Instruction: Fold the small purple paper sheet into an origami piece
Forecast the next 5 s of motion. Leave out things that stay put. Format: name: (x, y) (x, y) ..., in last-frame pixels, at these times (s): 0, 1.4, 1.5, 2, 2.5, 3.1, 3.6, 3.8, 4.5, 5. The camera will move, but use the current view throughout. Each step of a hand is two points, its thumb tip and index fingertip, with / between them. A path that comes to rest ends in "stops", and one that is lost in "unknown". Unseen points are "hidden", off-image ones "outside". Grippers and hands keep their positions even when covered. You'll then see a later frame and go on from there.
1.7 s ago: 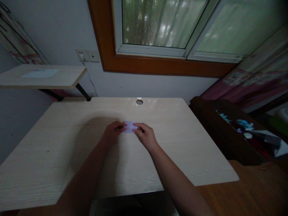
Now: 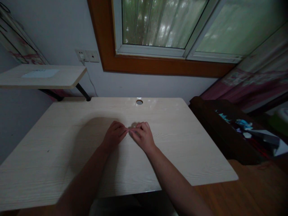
small purple paper sheet: (129, 130) (133, 125) (134, 124) (130, 126) (129, 126) (129, 126) (129, 126) (129, 126) (126, 121) (127, 118)
left hand: (127, 131)/(128, 131) (121, 125)/(121, 126) (119, 124)/(119, 125) (124, 127)/(125, 125) (124, 127)/(125, 124) (123, 126)/(126, 124) (124, 127)/(126, 124) (124, 127)/(127, 125) (122, 120)/(122, 119) (124, 115)/(125, 114)
right hand: (132, 132)/(131, 130) (141, 125)/(138, 124) (141, 124)/(139, 123) (137, 126)/(135, 125) (137, 127)/(134, 126) (137, 126)/(134, 126) (136, 127)/(133, 126) (135, 128)/(132, 126) (134, 121)/(133, 119) (134, 115)/(132, 114)

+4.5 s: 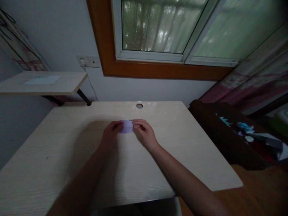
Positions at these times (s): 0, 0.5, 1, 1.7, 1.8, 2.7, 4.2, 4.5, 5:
left hand: (122, 126)/(122, 124) (125, 120)/(125, 118) (126, 122)/(124, 119) (125, 123)/(124, 121) (125, 123)/(125, 122) (127, 125)/(127, 125) (129, 127)/(128, 124) stops
right hand: (135, 127)/(134, 124) (135, 120)/(132, 119) (132, 124)/(131, 120) stops

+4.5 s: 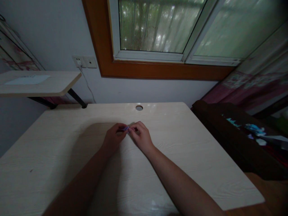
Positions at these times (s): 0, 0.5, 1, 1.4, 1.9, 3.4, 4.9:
right hand: (130, 130)/(129, 130) (131, 128)/(131, 130) (132, 128)/(132, 129) (131, 128)/(131, 129) (132, 128)/(132, 130) (130, 130)/(131, 125) (131, 128)/(134, 124)

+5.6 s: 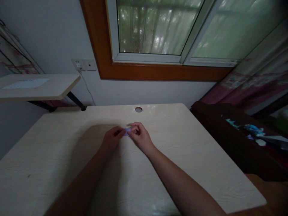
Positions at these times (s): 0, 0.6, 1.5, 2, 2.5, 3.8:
right hand: (129, 133)/(131, 126) (129, 132)/(132, 124) (132, 128)/(137, 124) (132, 129)/(136, 125) (130, 130)/(134, 125) (129, 132)/(129, 127)

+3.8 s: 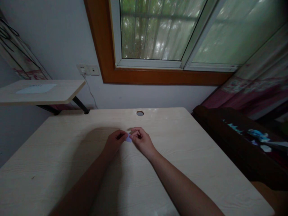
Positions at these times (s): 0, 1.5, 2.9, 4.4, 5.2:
right hand: (131, 136)/(131, 131) (133, 133)/(133, 130) (133, 133)/(131, 135) (131, 134)/(130, 136) (133, 133)/(132, 137)

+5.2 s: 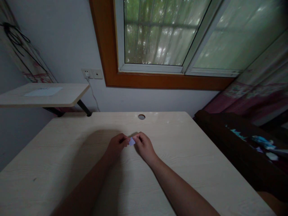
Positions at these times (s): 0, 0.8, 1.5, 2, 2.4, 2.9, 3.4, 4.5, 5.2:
small purple paper sheet: (132, 142) (131, 138) (133, 140) (131, 143) (130, 141) (131, 141) (131, 142) (131, 140) (128, 137)
right hand: (134, 137)/(134, 140) (134, 136)/(133, 138) (136, 136)/(134, 138) (133, 138)/(132, 139) (136, 136)/(137, 133) (134, 137)/(133, 134) stops

